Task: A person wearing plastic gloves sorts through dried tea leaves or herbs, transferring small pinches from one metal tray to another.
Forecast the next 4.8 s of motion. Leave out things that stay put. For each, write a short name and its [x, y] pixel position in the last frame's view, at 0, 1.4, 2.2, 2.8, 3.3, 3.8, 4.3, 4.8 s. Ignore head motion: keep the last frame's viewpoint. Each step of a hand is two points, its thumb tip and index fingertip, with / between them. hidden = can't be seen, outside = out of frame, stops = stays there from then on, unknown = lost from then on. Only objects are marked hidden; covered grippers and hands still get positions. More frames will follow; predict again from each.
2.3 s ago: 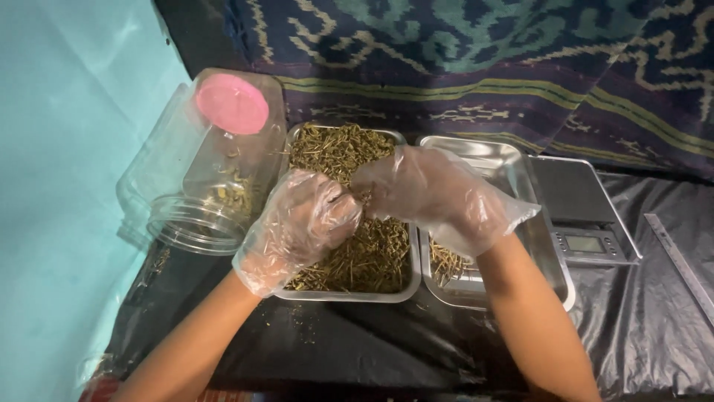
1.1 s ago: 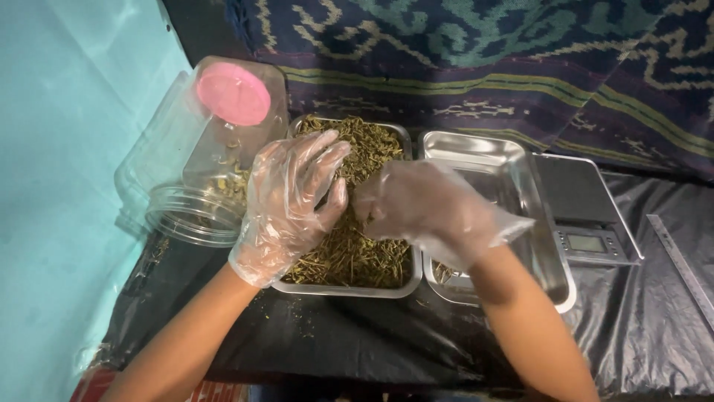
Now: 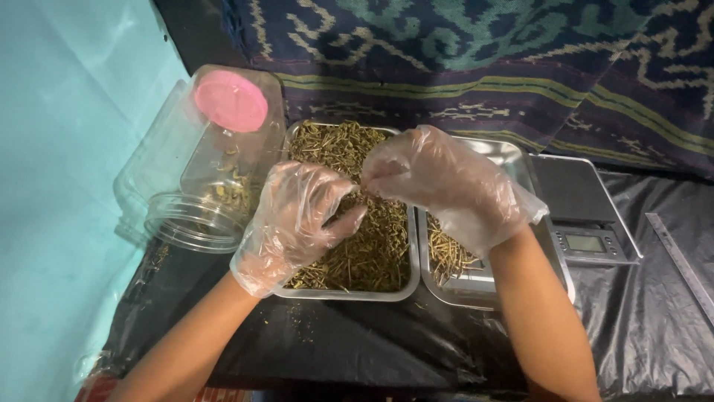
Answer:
left hand: [365, 200]/[354, 178] [354, 213]/[348, 212] [350, 200]/[361, 193] [352, 209]/[352, 199] [347, 208]/[353, 203] [345, 198]/[358, 189] [341, 197]/[350, 181] [353, 194]/[342, 206]
right hand: [366, 185]/[352, 184] [372, 208]/[368, 190] [448, 171]/[448, 178] [379, 204]/[367, 181] [377, 209]/[359, 187] [371, 203]/[363, 191] [373, 184]/[378, 198] [388, 192]/[384, 186]

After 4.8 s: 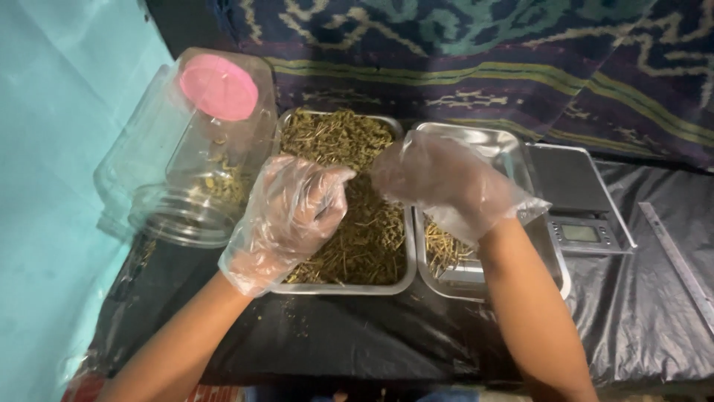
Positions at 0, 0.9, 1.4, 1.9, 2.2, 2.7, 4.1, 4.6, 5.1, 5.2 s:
left hand: [346, 184]/[335, 198] [332, 184]/[347, 171] [327, 181]/[344, 171] [318, 177]/[332, 163] [312, 167]/[321, 158] [308, 159]/[308, 145] [297, 157]/[316, 154] [313, 164]/[318, 169] [310, 169]/[323, 158] [311, 170]/[322, 161]
right hand: [382, 182]/[378, 175] [455, 145]/[462, 173] [462, 125]/[456, 134] [423, 155]/[425, 172] [347, 225]/[333, 181] [331, 253]/[331, 203] [312, 259]/[332, 268] [391, 175]/[383, 183] [413, 178]/[402, 163] [371, 196]/[350, 168]

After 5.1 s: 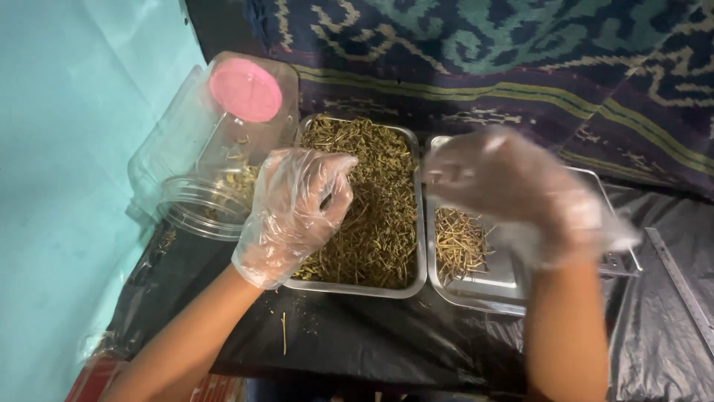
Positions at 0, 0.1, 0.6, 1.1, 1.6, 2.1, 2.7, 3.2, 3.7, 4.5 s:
left hand: [336, 175]/[350, 166] [337, 176]/[349, 168] [339, 171]/[342, 184] [342, 175]/[343, 169] [341, 171]/[348, 168] [358, 182]/[352, 164] [342, 177]/[348, 175] [342, 182]/[352, 174] [337, 179]/[347, 175] [353, 190]/[341, 157]
right hand: [432, 190]/[421, 175] [391, 205]/[371, 177] [371, 198]/[360, 190] [367, 226]/[365, 213] [362, 214]/[363, 209] [378, 188]/[367, 189] [438, 217]/[384, 166] [396, 207]/[390, 206] [377, 197]/[379, 199] [362, 233]/[361, 226]

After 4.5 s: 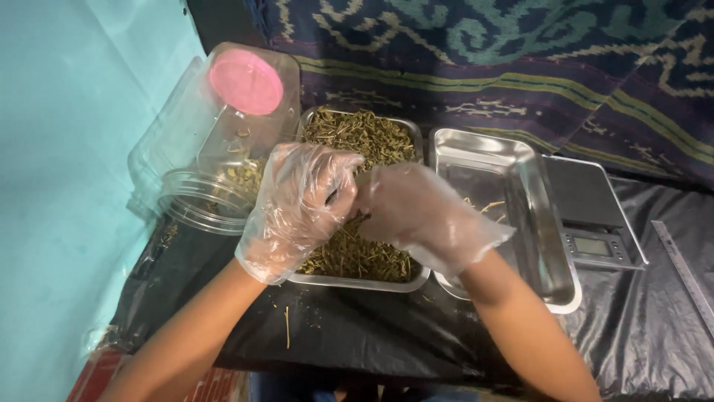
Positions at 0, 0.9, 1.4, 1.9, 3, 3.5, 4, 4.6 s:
small dried herb stem: hidden [378, 180] [463, 166] hidden hidden hidden hidden hidden
left hand: [358, 182]/[346, 148] [363, 174]/[366, 179] [364, 173]/[370, 169] [371, 184]/[379, 180] [358, 175]/[356, 144] [338, 167]/[335, 136] [336, 164]/[336, 136] [332, 162]/[334, 137]
right hand: [367, 225]/[366, 219] [382, 170]/[342, 134] [545, 189]/[483, 167] [424, 191]/[412, 163] [463, 198]/[404, 174] [371, 218]/[357, 175] [353, 224]/[355, 219] [350, 227]/[353, 210]

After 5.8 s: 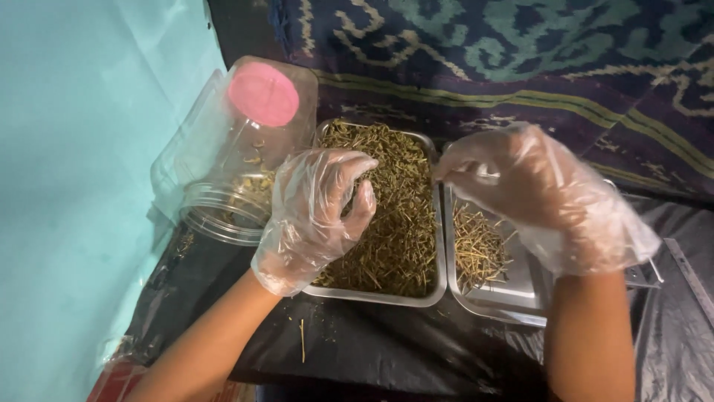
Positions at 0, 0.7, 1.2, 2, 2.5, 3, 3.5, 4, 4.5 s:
small dried herb stem: hidden hidden hidden hidden hidden [390, 185] [400, 183] [461, 181] hidden
left hand: [366, 179]/[372, 162] [366, 178]/[370, 161] [359, 181]/[376, 162] [361, 179]/[378, 164] [364, 178]/[382, 163] [381, 190]/[384, 188] [375, 181]/[381, 179] [386, 187]/[382, 177] [381, 178]/[374, 161]
right hand: [447, 172]/[439, 176] [461, 185]/[446, 175] [397, 216]/[379, 190] [396, 215]/[378, 197] [387, 214]/[374, 197] [400, 198]/[388, 201] [440, 208]/[424, 200] [470, 182]/[457, 187] [411, 192]/[397, 172]

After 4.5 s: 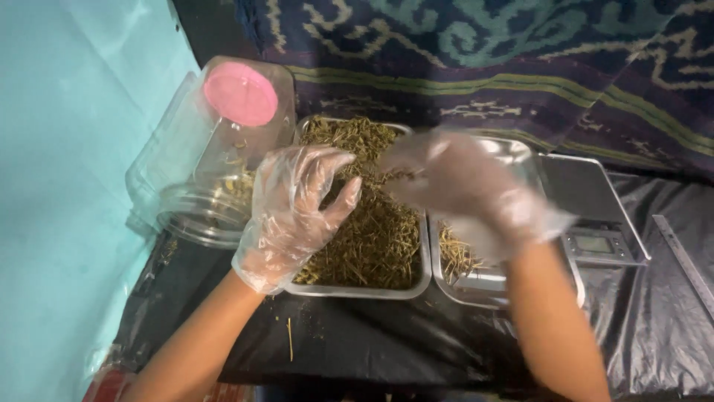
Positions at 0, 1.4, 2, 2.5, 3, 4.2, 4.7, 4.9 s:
small dried herb stem: hidden [371, 182] [450, 162] hidden hidden hidden hidden hidden
small dried herb stem: hidden hidden hidden hidden hidden [356, 177] [393, 165] [460, 166]
left hand: [356, 176]/[347, 160] [358, 182]/[347, 183] [358, 181]/[355, 171] [350, 176]/[349, 165] [340, 174]/[341, 164] [356, 185]/[355, 174] [363, 180]/[352, 171] [348, 176]/[349, 168]
right hand: [389, 188]/[376, 168] [383, 170]/[371, 176] [456, 159]/[464, 171] [412, 205]/[392, 174] [366, 218]/[355, 197] [378, 172]/[358, 177] [401, 163]/[388, 161] [540, 121]/[514, 116]

